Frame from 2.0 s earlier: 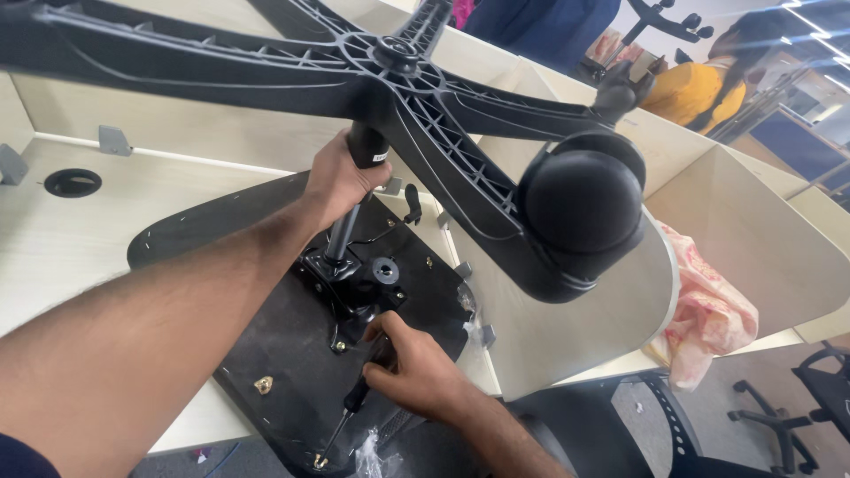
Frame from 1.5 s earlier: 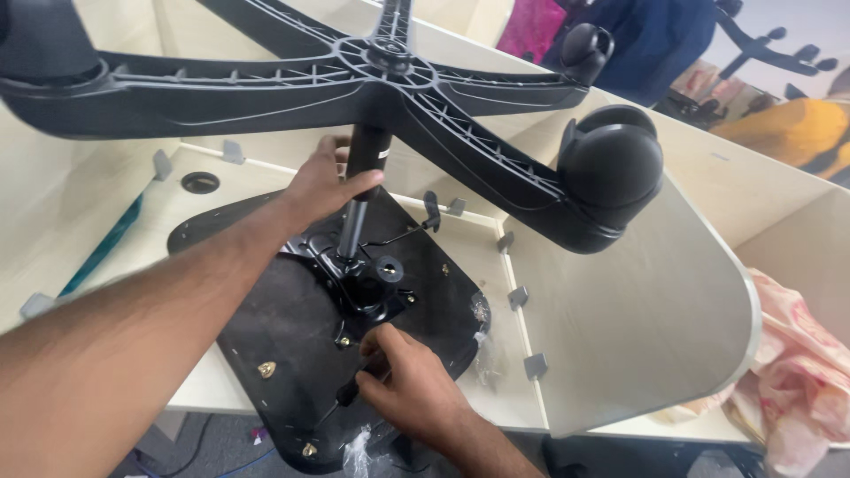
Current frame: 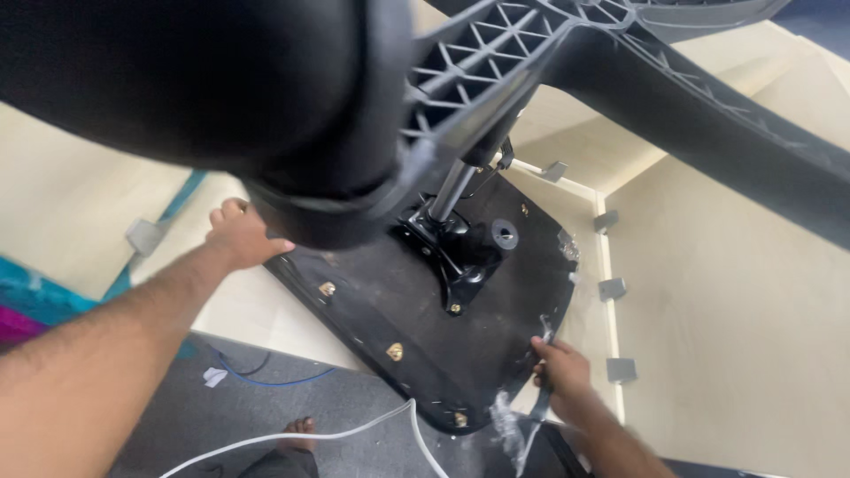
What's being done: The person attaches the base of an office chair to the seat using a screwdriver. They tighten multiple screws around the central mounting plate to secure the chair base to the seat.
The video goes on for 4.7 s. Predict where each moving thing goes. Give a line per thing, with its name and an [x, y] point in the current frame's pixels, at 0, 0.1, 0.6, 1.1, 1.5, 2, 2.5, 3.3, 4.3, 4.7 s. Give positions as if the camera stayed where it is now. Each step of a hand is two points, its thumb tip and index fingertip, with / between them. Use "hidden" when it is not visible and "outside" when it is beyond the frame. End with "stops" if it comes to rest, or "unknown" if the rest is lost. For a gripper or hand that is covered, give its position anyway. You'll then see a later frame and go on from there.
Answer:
black office chair with wheeled base: [449, 193] [435, 220] [480, 193] [472, 202] stops
black-handled screwdriver: [541, 402] [565, 392] [644, 358] [709, 342] [799, 319] [760, 371] [507, 325] [452, 319] [439, 337] [448, 336]
small metal screw: [328, 288] [328, 288] [328, 288] [328, 288] [328, 288] [328, 288] [436, 383] hidden hidden hidden
left hand: [290, 247]/[257, 199] [307, 268]/[270, 226] [347, 329]/[296, 287] [315, 332]/[272, 295] [315, 336]/[275, 299] [381, 334]/[390, 309] [402, 343]/[396, 320] [419, 350]/[417, 345] stops
right hand: [535, 343]/[535, 342] [559, 332]/[557, 330] [604, 301]/[597, 285] [762, 250]/[738, 261] [814, 239]/[804, 236] [818, 326]/[847, 304] [533, 285]/[560, 266] [457, 282]/[477, 273] [434, 320]/[453, 293] [450, 330]/[449, 284]

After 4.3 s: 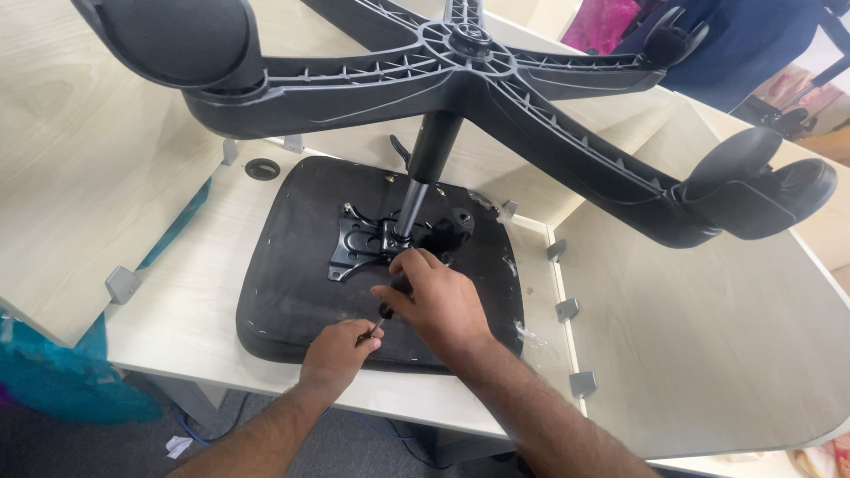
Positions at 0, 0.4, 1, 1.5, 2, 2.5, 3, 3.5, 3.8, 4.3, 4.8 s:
right hand: [382, 292]/[399, 271] [395, 297]/[394, 261] [399, 295]/[391, 254] [394, 298]/[390, 252] [393, 296]/[387, 249] [387, 294]/[385, 260] [381, 292]/[378, 256] [391, 288]/[376, 250] [384, 290]/[379, 247] [394, 297]/[381, 256] [398, 292]/[396, 248]

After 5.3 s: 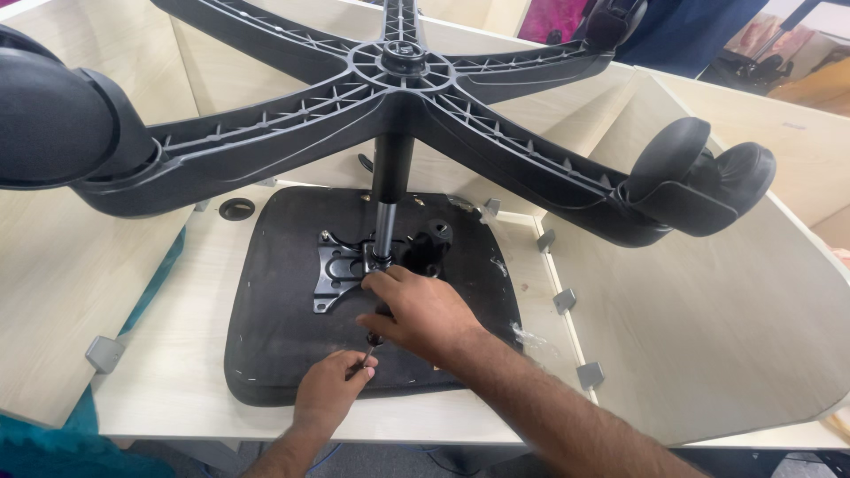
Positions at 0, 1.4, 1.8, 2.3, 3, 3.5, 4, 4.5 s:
right hand: [368, 321]/[370, 285] [379, 318]/[366, 279] [381, 317]/[369, 278] [376, 319]/[366, 280] [375, 321]/[364, 282] [371, 320]/[360, 279] [369, 329]/[348, 285] [369, 326]/[375, 286]

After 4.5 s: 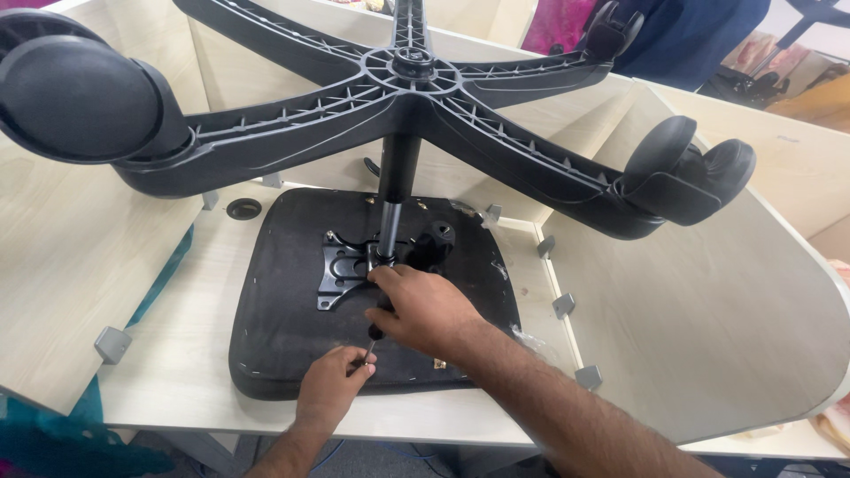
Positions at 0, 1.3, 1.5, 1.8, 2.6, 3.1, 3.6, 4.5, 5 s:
right hand: [374, 317]/[380, 280] [365, 321]/[364, 282] [365, 324]/[353, 277] [372, 319]/[361, 273] [377, 322]/[356, 272] [369, 315]/[363, 277] [366, 317]/[357, 279] [370, 318]/[375, 280] [373, 313]/[363, 271]

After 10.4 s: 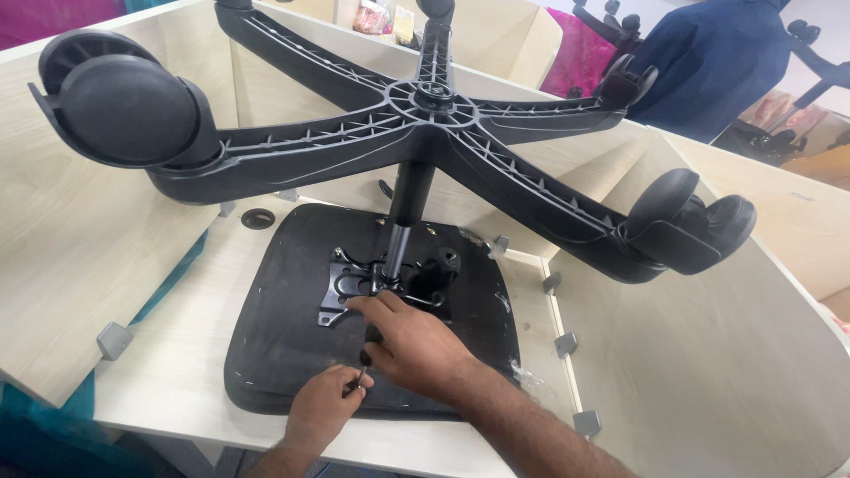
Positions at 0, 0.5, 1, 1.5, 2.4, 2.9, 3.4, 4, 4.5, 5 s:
right hand: [368, 352]/[355, 299] [360, 347]/[352, 297] [360, 347]/[348, 306] [357, 353]/[344, 317] [367, 348]/[359, 319] [360, 347]/[364, 315] [359, 355]/[372, 315] [361, 349]/[355, 311] [360, 353]/[372, 318] [349, 339]/[346, 296]

